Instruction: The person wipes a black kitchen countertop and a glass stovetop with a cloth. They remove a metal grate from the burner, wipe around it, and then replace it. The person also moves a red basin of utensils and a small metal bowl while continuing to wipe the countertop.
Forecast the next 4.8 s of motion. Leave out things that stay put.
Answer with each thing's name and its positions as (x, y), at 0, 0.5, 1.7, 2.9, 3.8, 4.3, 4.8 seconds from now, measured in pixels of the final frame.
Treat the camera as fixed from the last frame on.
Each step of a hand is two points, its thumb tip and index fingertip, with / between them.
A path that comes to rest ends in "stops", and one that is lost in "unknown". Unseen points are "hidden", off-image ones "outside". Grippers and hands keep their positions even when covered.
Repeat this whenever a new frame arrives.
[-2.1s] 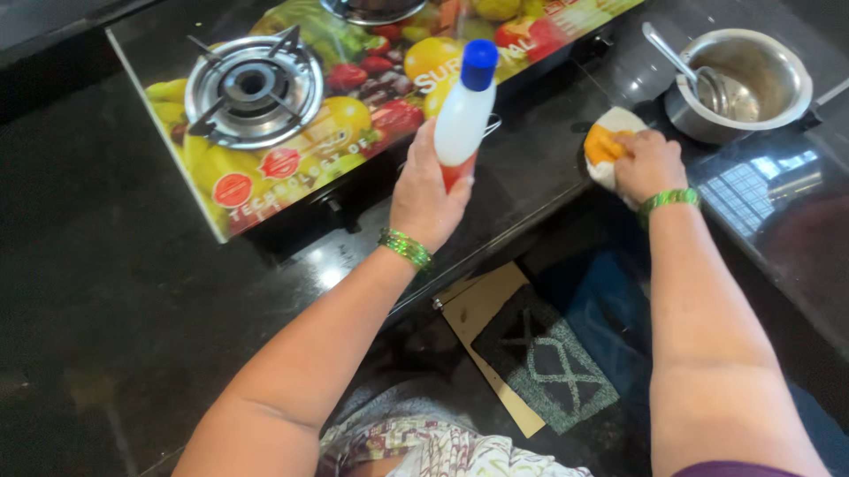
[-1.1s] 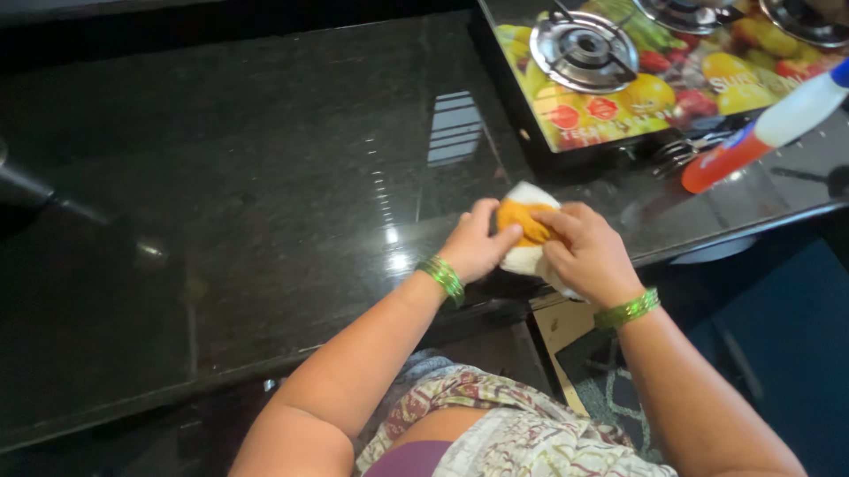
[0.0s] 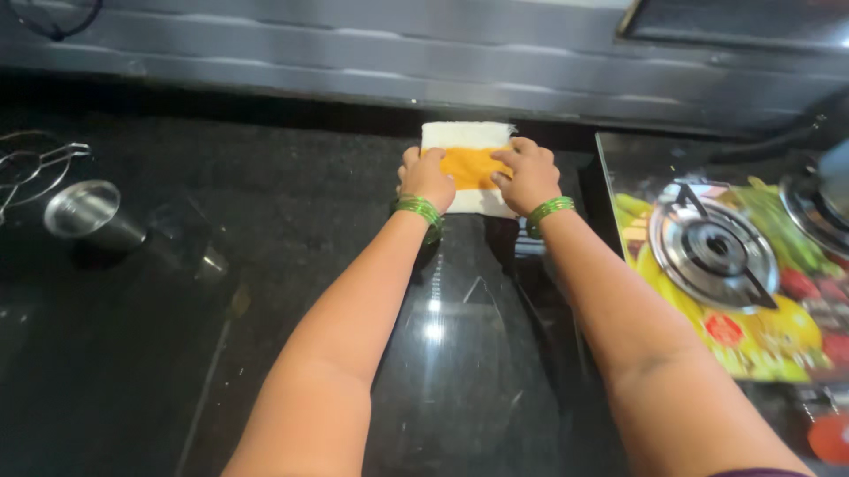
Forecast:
orange and white cloth: (468, 168) (450, 156) (490, 450) (528, 189) (540, 388) (444, 409) (630, 422)
left hand: (449, 178)/(444, 151) (448, 159)/(446, 134) (483, 475)/(474, 416) (531, 214)/(525, 179) (542, 422)/(531, 367) (445, 456)/(421, 386) (637, 469)/(613, 395)
right hand: (491, 175)/(493, 152) (454, 158)/(452, 136) outside/(485, 425) (539, 206)/(526, 182) (555, 417)/(540, 381) (454, 468)/(440, 409) outside/(639, 422)

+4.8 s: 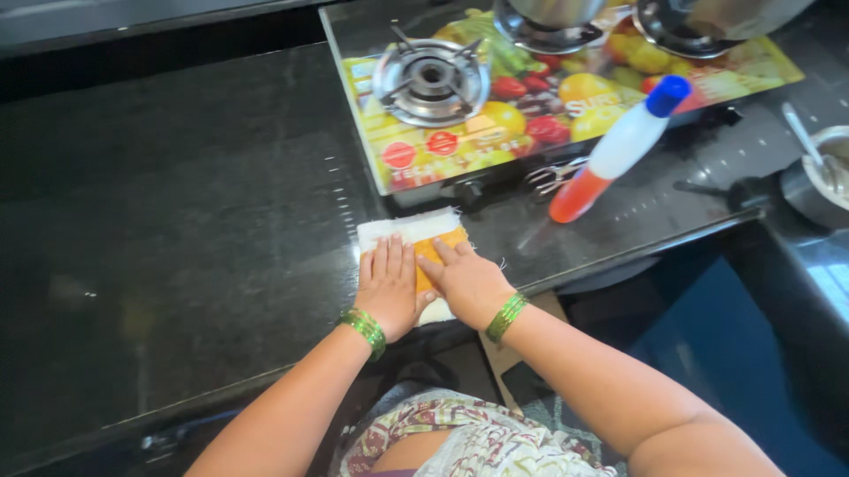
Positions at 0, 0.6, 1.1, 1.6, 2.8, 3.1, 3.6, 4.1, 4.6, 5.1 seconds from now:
orange and white cloth: (418, 258) (473, 258) (483, 265) (476, 258) (474, 261) (456, 203) outside (420, 20) (396, 32) (352, 19)
cleaner bottle with blue cap: (618, 148) (618, 148) (478, 160) (77, 275) (72, 271) stops
left hand: (434, 293)/(407, 244) (462, 277)/(440, 230) (472, 286)/(449, 235) (467, 281)/(445, 236) (483, 272)/(466, 252) (455, 185)/(465, 173) outside (410, 16)/outside (378, 11)/outside (351, 1)/outside
right hand: (442, 293)/(421, 255) (560, 181)/(668, 167) (449, 197)/(509, 136) (93, 314)/(86, 238) (502, 256)/(528, 216) (449, 223)/(469, 164) outside (418, 46)/(433, 30) (389, 40)/(394, 15) (332, 41)/(343, 19)

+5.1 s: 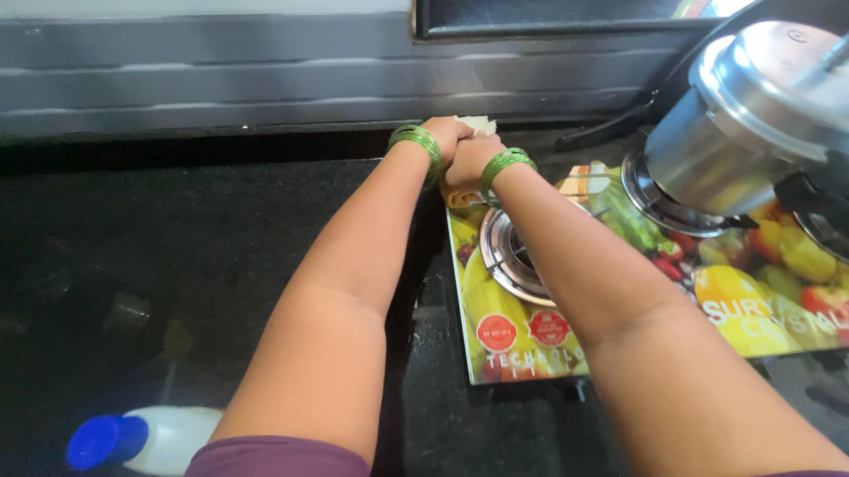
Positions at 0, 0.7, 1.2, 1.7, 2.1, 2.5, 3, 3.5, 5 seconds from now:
orange and white cloth: (470, 159) (467, 224) (493, 299) (544, 331) (651, 309) (647, 240) (777, 245) outside (660, 433)
left hand: (470, 142)/(473, 137) (467, 234)/(473, 225) (495, 337)/(512, 309) (547, 376)/(569, 346) (648, 338)/(648, 319) (639, 261)/(643, 247) (761, 253)/(742, 253) outside (613, 416)/(604, 383)
right hand: (449, 182)/(462, 159) (447, 284)/(462, 243) (493, 372)/(502, 321) (544, 403)/(558, 354) (636, 372)/(667, 315) (629, 289)/(654, 242) (734, 287)/(769, 242) (816, 332)/outside (665, 444)/(665, 399)

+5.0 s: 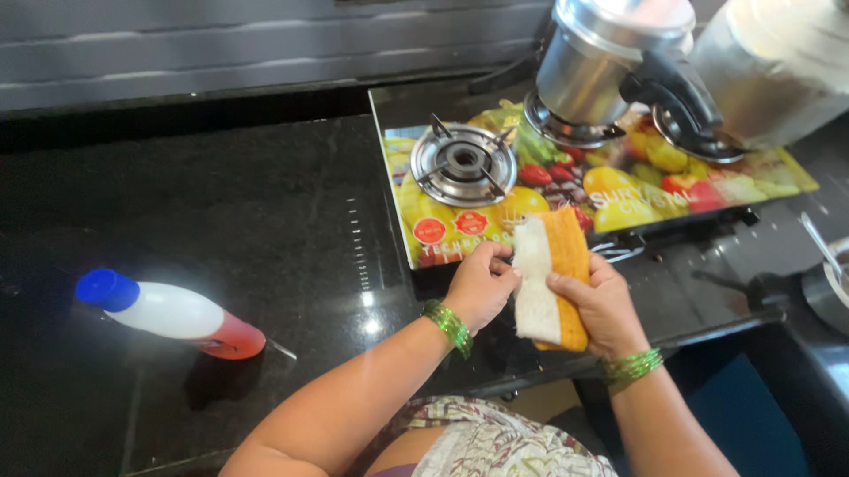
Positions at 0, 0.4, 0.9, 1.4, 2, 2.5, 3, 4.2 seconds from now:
orange and white cloth: (552, 278) (468, 185) (538, 177) (521, 224) (586, 228) (502, 89) (491, 142) (460, 131)
black metal burner grate: (464, 159) (464, 159) (464, 159) (464, 159) (461, 162) (409, 87) (397, 110) (378, 140)
left hand: (520, 277)/(513, 256) (471, 195)/(479, 192) (508, 204)/(496, 186) (522, 202)/(537, 189) (429, 168)/(426, 174) (368, 115)/(358, 124) (355, 135)/(348, 144) (332, 163)/(326, 170)
right hand: (551, 276)/(553, 253) (492, 205)/(493, 174) (561, 188)/(586, 147) (525, 238)/(542, 198) (581, 235)/(596, 199) (530, 131)/(519, 92) (504, 163)/(490, 149) (485, 139)/(471, 108)

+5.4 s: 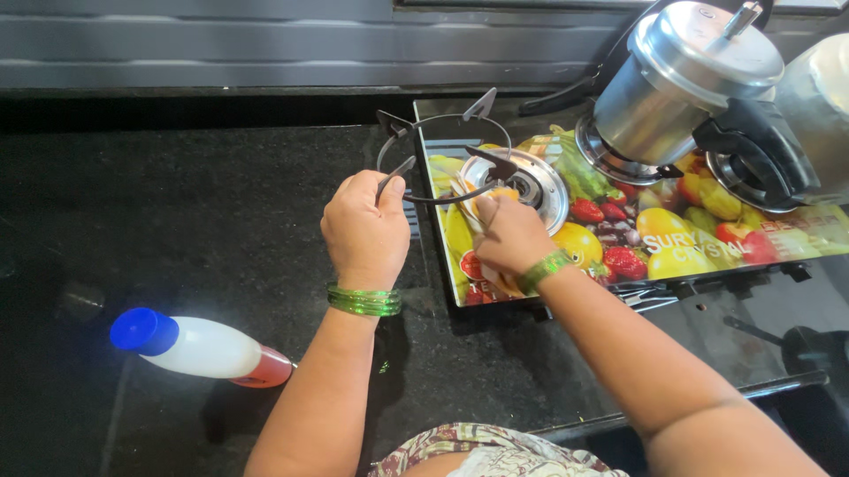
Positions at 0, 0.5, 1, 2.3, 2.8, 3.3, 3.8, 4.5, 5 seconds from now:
orange and white cloth: (486, 209) (552, 148) (550, 196) (551, 176) (516, 206) (464, 176) (564, 187) (453, 194) (554, 162)
black metal burner grate: (444, 156) (442, 157) (442, 151) (441, 152) (434, 145) stops
left hand: (397, 179)/(390, 188) (399, 176)/(389, 183) (396, 168)/(386, 177) (392, 169)/(383, 178) (386, 167)/(379, 179) (384, 168)/(376, 177) stops
right hand: (480, 237)/(485, 219) (578, 169)/(573, 133) (562, 230)/(549, 215) (571, 205)/(551, 180) (525, 239)/(524, 224) (467, 185)/(467, 169) (576, 187)/(573, 172) (471, 184)/(469, 178) (558, 167)/(569, 135)

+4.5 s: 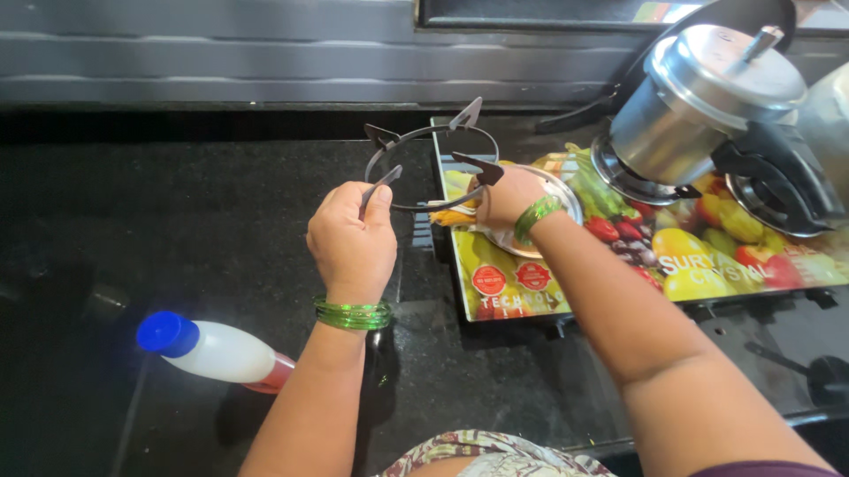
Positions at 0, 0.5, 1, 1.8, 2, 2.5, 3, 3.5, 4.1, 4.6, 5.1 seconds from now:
orange and white cloth: (459, 215) (560, 185) (553, 155) (589, 162) (576, 183) (555, 136) (552, 133) (476, 134) (427, 165) (438, 242) (470, 320)
black metal burner grate: (432, 166) (432, 167) (431, 172) (430, 173) (435, 176) (437, 172) (435, 166) (434, 166) (433, 167) (447, 185) (450, 204)
left hand: (384, 187)/(377, 198) (383, 188)/(376, 197) (384, 190)/(377, 197) (385, 190)/(380, 196) (388, 191)/(383, 197) (392, 190)/(386, 196) (390, 184)/(384, 190) (387, 185)/(382, 193) (382, 193)/(375, 202) (390, 207)/(384, 217) (391, 228)/(384, 238)
right hand: (477, 205)/(476, 199) (563, 190)/(575, 159) (562, 138)/(569, 134) (591, 170)/(604, 150) (558, 207)/(585, 172) (546, 152)/(565, 136) (545, 151)/(569, 126) (477, 156)/(481, 137) (422, 176)/(420, 152) (454, 252)/(426, 232) (495, 326)/(470, 293)

